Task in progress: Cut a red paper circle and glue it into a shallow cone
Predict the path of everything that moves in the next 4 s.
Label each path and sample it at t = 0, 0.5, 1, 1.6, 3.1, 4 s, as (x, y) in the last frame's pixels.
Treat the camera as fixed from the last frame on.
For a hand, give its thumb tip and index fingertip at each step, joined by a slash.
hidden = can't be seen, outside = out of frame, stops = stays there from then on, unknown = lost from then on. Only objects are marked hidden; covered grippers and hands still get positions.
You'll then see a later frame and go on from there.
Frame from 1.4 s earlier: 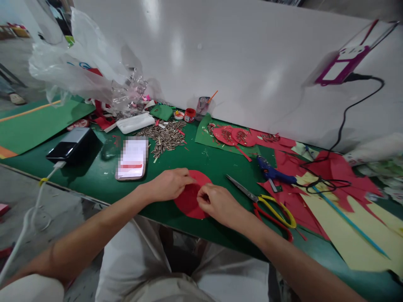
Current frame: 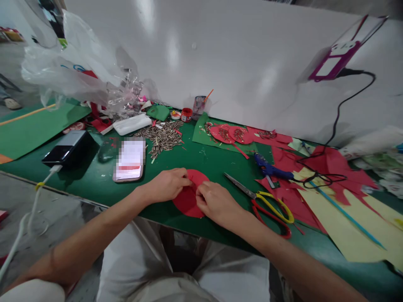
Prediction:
right hand: (200, 196)/(199, 199) (197, 196)/(197, 197) (200, 201)/(198, 200) (199, 204)/(195, 196) (194, 209)/(195, 200) (197, 210)/(195, 197)

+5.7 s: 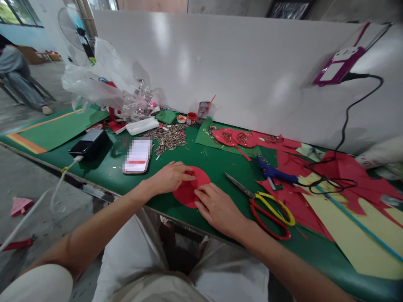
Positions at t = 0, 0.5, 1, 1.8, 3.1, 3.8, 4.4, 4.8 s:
left hand: (182, 177)/(194, 180) (185, 179)/(194, 182) (184, 185)/(192, 189) (180, 186)/(191, 191) (173, 194)/(185, 194) (176, 196)/(189, 195) (183, 183)/(194, 182) (182, 181)/(193, 181)
right hand: (197, 201)/(193, 194) (193, 202)/(190, 195) (194, 202)/(189, 195) (198, 207)/(191, 201) (201, 208)/(194, 199) (195, 213)/(188, 203) (192, 212)/(188, 201) (191, 212)/(188, 202)

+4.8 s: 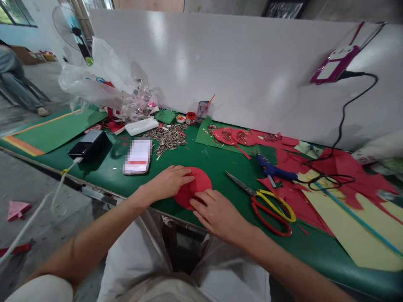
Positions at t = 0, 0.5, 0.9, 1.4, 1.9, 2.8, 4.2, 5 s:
left hand: (184, 181)/(195, 180) (179, 192)/(192, 191) (173, 191)/(188, 189) (176, 204)/(182, 197) (191, 210)/(195, 195) (188, 210)/(193, 197) (180, 210)/(186, 201) (186, 217)/(190, 208)
right hand: (194, 211)/(190, 201) (195, 212)/(192, 202) (197, 213)/(192, 200) (195, 217)/(191, 204) (194, 217)/(190, 206) (198, 218)/(194, 206) (207, 219)/(200, 207) (206, 220)/(199, 209)

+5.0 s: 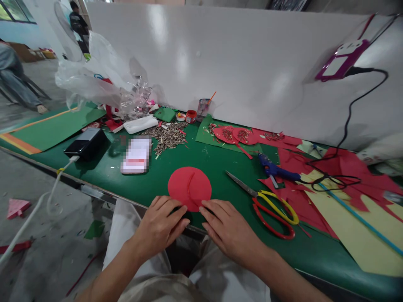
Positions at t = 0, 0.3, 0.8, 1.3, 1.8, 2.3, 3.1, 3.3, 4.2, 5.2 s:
left hand: (185, 219)/(189, 209) (188, 222)/(191, 212) (189, 219)/(191, 209) (193, 220)/(194, 209) (197, 218)/(196, 207) (196, 218)/(196, 207) (195, 220)/(196, 207) (192, 222)/(193, 210) (195, 217)/(196, 205) (197, 215)/(195, 207)
right hand: (205, 222)/(198, 210) (208, 216)/(201, 206) (204, 215)/(200, 203) (205, 214)/(200, 204) (205, 214)/(199, 205) (205, 211)/(199, 206) (226, 212)/(219, 207) (229, 218)/(222, 212) (204, 205)/(199, 207) (202, 197)/(203, 200)

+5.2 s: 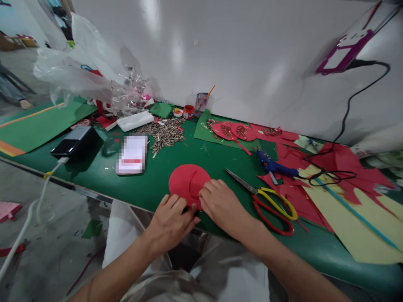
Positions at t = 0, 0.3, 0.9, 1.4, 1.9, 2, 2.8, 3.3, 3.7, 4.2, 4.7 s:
blue hot glue gun: (273, 166) (273, 166) (273, 166) (273, 166) (273, 166) (273, 166) (273, 166) (273, 165) (281, 194) (234, 231) (227, 230)
right hand: (202, 196)/(203, 200) (217, 185)/(216, 186) (206, 204)/(203, 205) (194, 194)/(193, 197) (191, 194)/(191, 196) (188, 191)/(187, 193) (286, 171)/(278, 164) (279, 164)/(274, 159) (283, 197)/(272, 184) (240, 223)/(229, 220) (234, 225)/(223, 219)

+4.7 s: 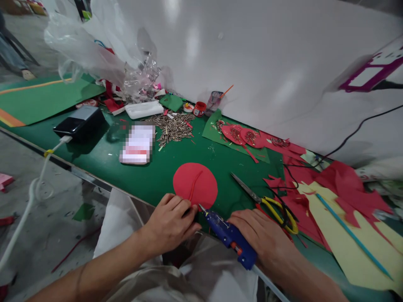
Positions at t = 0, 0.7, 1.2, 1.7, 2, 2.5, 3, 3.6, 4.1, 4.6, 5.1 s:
red paper circle: (195, 186) (195, 186) (195, 185) (195, 186) (195, 186) (195, 186) (195, 186) (195, 186) (195, 187) (195, 187) (201, 192)
blue hot glue gun: (231, 237) (232, 233) (232, 232) (232, 232) (233, 231) (232, 230) (233, 232) (230, 221) (226, 204) (261, 232) (278, 169)
left hand: (200, 224)/(198, 208) (199, 224)/(197, 209) (198, 224)/(196, 209) (198, 224)/(196, 210) (199, 223)/(196, 209) (199, 223)/(196, 209) (198, 222)/(196, 209) (198, 222)/(196, 209) (198, 221)/(197, 209) (197, 221)/(197, 209) (190, 213)/(194, 205)
right hand: (240, 232)/(227, 225) (239, 228)/(230, 227) (237, 228)/(230, 227) (236, 226)/(230, 226) (238, 226)/(231, 227) (238, 226)/(231, 227) (240, 229)/(231, 229) (246, 228)/(235, 230) (246, 207)/(240, 214) (278, 230)/(260, 225) (288, 171)/(279, 169)

